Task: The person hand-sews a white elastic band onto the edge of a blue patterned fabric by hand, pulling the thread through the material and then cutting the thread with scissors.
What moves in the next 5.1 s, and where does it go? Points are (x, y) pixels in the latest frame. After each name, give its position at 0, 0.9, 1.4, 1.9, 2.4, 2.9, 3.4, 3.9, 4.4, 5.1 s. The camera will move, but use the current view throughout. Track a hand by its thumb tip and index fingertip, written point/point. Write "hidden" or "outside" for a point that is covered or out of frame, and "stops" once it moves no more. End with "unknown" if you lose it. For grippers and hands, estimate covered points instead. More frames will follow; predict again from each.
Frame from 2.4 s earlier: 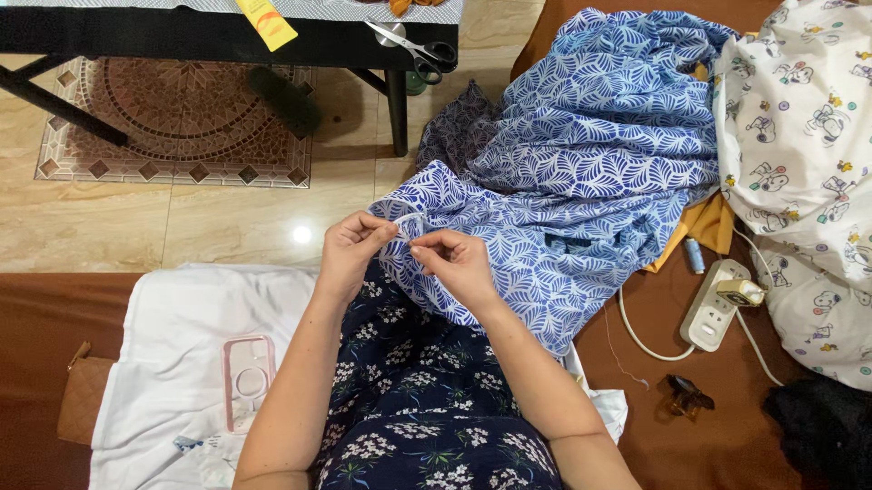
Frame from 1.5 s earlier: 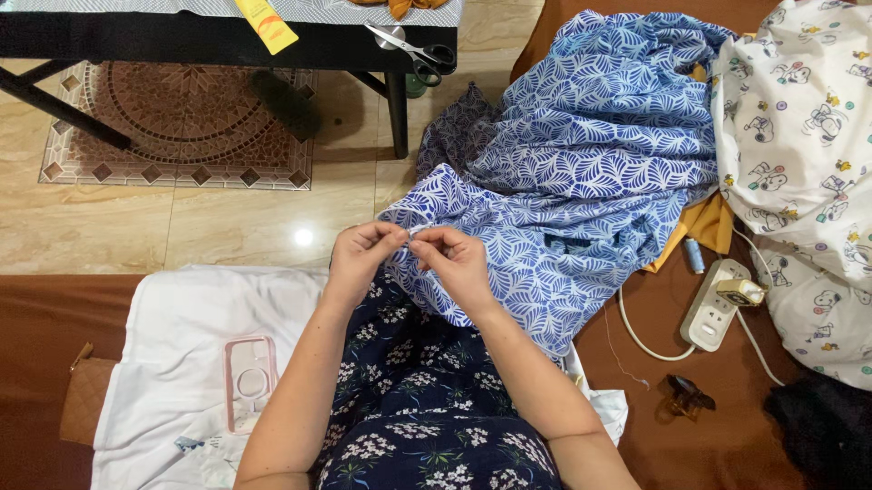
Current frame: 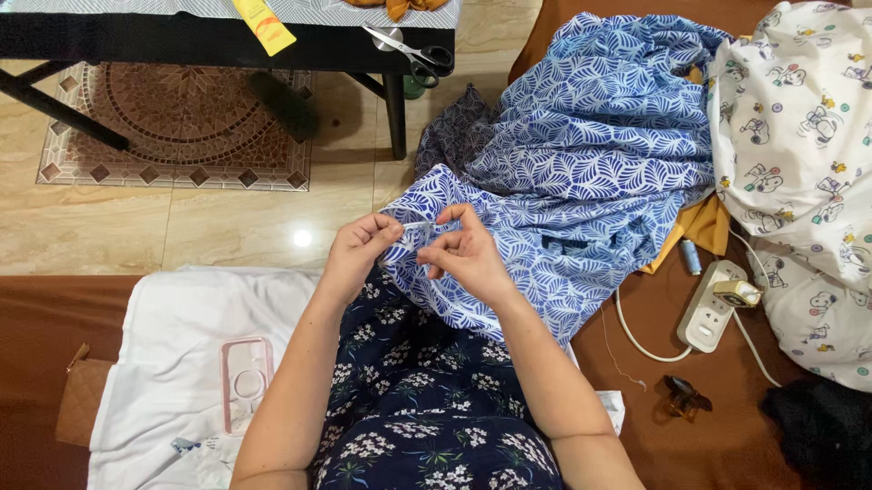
sewing needle with thread: (418, 252) (532, 209) (562, 201) (401, 234) stops
left hand: (396, 228)/(402, 230) (364, 205)/(368, 207) (372, 210)/(381, 207) (383, 224)/(390, 216) (386, 226)/(394, 219) (391, 230)/(397, 222) (389, 226)/(393, 221) (391, 227)/(395, 220) (386, 223)/(393, 227) (391, 225)/(395, 230)
right hand: (424, 250)/(439, 222) (547, 209)/(544, 206) (594, 202)/(597, 202) (414, 239)/(407, 237) stops

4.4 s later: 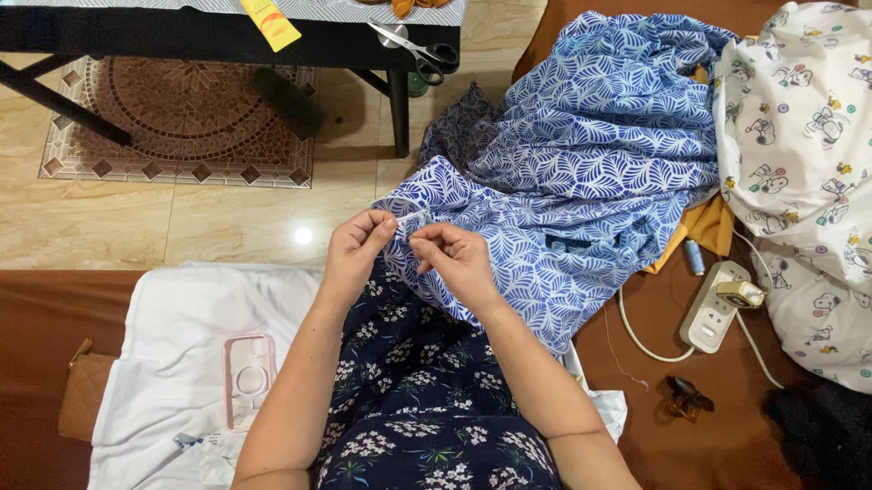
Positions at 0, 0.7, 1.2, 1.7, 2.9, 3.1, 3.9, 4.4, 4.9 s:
sewing needle with thread: (406, 237) (406, 237) (414, 228) (435, 201) (424, 253) (424, 255) (653, 208) (420, 231) (412, 228)
left hand: (390, 224)/(397, 227) (395, 226)/(399, 231) (398, 226)/(400, 231) (409, 233)/(410, 236) (392, 223)/(396, 226) (396, 223)/(398, 226) (422, 211)/(420, 213) (394, 220)/(398, 212) (393, 218)/(398, 211)
right hand: (416, 244)/(412, 240) (416, 243)/(412, 240) (424, 233)/(427, 224) (441, 210)/(443, 206) (429, 259)/(434, 236) (435, 260)/(430, 249) (652, 216)/(649, 215) (427, 237)/(424, 231) (419, 234)/(416, 229)

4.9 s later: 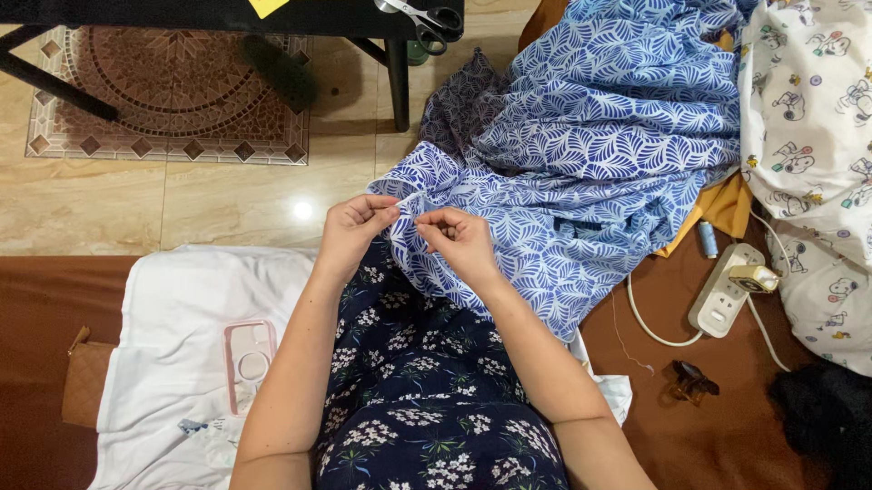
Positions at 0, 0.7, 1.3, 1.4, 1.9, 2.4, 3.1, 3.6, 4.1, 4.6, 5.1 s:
blue leaf-patterned fabric garment: (576, 174) (576, 173) (576, 176) (577, 175) (574, 177) (572, 178) (572, 177) (569, 181) (556, 180) (571, 167) (569, 162)
sewing needle with thread: (413, 222) (408, 220) (408, 220) (409, 219) (415, 216) (511, 174) (424, 232) (443, 210) (562, 202) (401, 224) (388, 220)
left hand: (393, 211)/(397, 204) (393, 208)/(397, 207) (390, 209)/(394, 209) (393, 210)/(396, 211) (409, 220)/(412, 219) (400, 213)/(403, 215) (397, 211)/(400, 210) (387, 202)/(386, 201) (360, 189)/(348, 180) (369, 207)/(361, 183) (364, 207)/(346, 182)
right hand: (420, 228)/(417, 222) (416, 227)/(412, 222) (417, 227)/(414, 223) (418, 228)/(414, 224) (419, 221)/(423, 215) (545, 167)/(542, 164) (431, 229)/(444, 187) (471, 205)/(466, 205) (567, 205)/(560, 200) (411, 231)/(406, 224) (396, 229)/(392, 221)

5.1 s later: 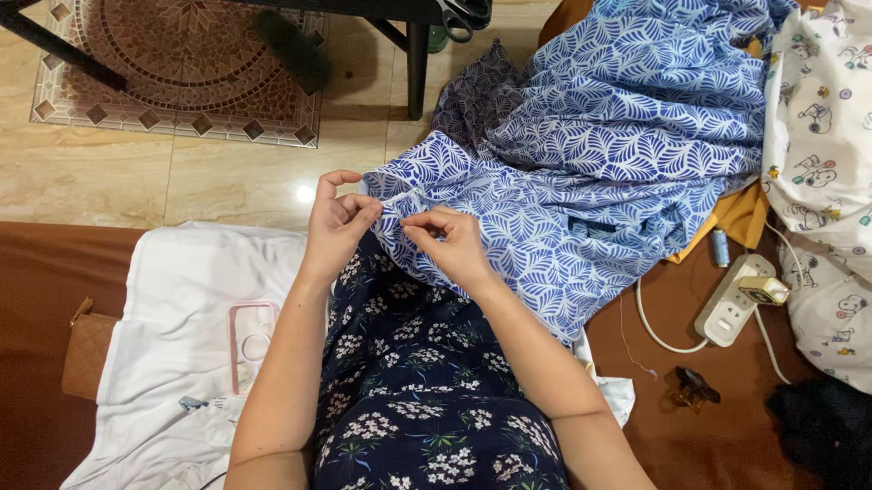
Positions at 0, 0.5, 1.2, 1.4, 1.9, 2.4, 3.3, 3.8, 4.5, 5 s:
blue leaf-patterned fabric garment: (590, 171) (591, 172) (594, 175) (594, 176) (592, 183) (592, 185) (592, 186) (574, 200) (586, 192) (579, 186)
sewing needle with thread: (399, 220) (398, 217) (402, 220) (410, 220) (485, 172) (462, 229) (451, 217) (557, 193) (450, 231) (458, 240)
left hand: (376, 206)/(358, 179) (382, 207)/(362, 183) (388, 209)/(368, 190) (400, 216)/(379, 193) (414, 224)/(398, 201) (402, 218)/(389, 193) (410, 219)/(393, 195) (423, 211)/(413, 188) (408, 217)/(394, 194) (414, 243)/(420, 238)
right hand: (407, 231)/(403, 222) (407, 229)/(404, 222) (411, 230)/(409, 223) (417, 220)/(425, 208) (486, 170)/(486, 167) (469, 229)/(468, 207) (460, 217)/(454, 214) (565, 198)/(561, 198) (455, 241)/(451, 242) (465, 244)/(466, 246)

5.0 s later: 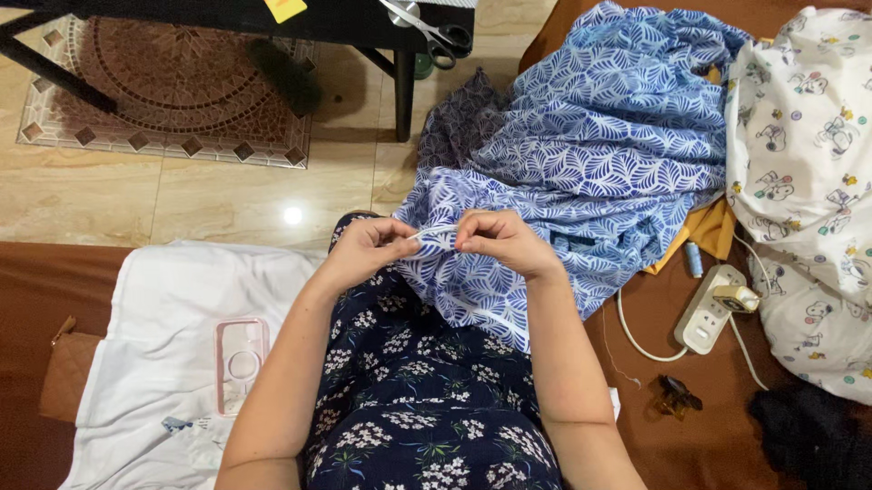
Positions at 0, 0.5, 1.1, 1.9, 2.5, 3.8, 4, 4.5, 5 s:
blue leaf-patterned fabric garment: (570, 191) (578, 188) (577, 188) (579, 191) (578, 196) (575, 195) (573, 197) (567, 207) (567, 212)
sewing needle with thread: (456, 242) (431, 242) (428, 240) (423, 239) (428, 227) (438, 235) (453, 228) (514, 220) (671, 203)
left hand: (414, 246)/(419, 241) (407, 230)/(414, 230) (408, 231)/(414, 232) (408, 228)/(413, 234) (423, 239)/(426, 231) (415, 225)/(418, 228) (413, 224)/(417, 228) (417, 215)/(416, 217) (420, 214)/(421, 218)
right hand: (463, 246)/(464, 248) (439, 246)/(437, 241) (437, 244)/(435, 242) (432, 245)/(429, 242) (435, 236)/(437, 221) (455, 231)/(468, 203) (470, 224)/(464, 209) (524, 214)/(521, 218) (684, 209)/(680, 205)

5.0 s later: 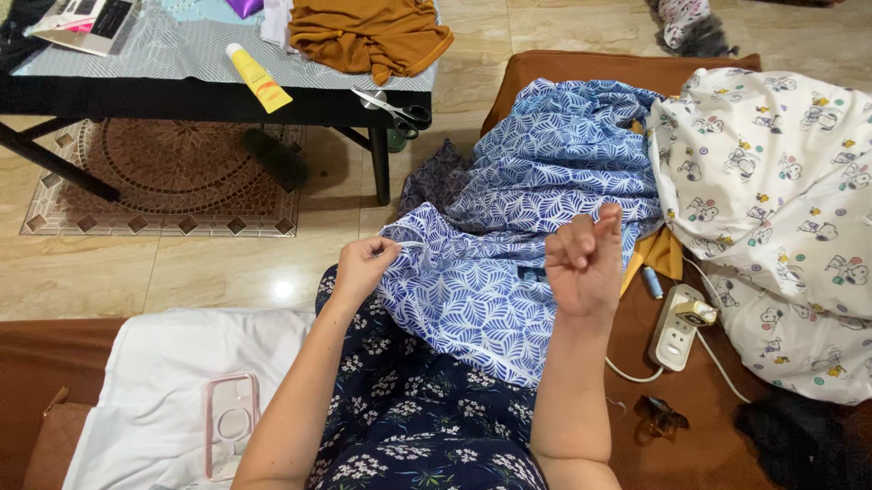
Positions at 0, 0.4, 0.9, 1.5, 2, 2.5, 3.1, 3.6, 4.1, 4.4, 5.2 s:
blue leaf-patterned fabric garment: (529, 237) (529, 221) (527, 217) (527, 218) (528, 220) (527, 220) (530, 220) (531, 220) (530, 221) (529, 231) (529, 231)
sewing needle with thread: (604, 216) (458, 241) (398, 264) (397, 262) (399, 263) (403, 254) (472, 228) (420, 269) (415, 263) (484, 230) (511, 219)
left hand: (397, 247)/(398, 251) (385, 250)/(387, 254) (381, 253)/(385, 255) (386, 255)/(390, 258) (388, 257)/(391, 260) (398, 266)/(399, 264) (391, 260)/(394, 266) (389, 258)/(393, 261) (394, 259)/(398, 263) (386, 248)/(390, 252) (386, 246)/(390, 253)
right hand: (615, 220)/(611, 218) (461, 241)/(460, 236) (405, 269)/(403, 265) (405, 268)/(403, 264) (405, 272)/(405, 256) (408, 261)/(411, 247) (493, 213)/(491, 217) (426, 275)/(424, 267) (427, 264)/(418, 252) (486, 231)/(482, 232) (503, 222)/(499, 222)

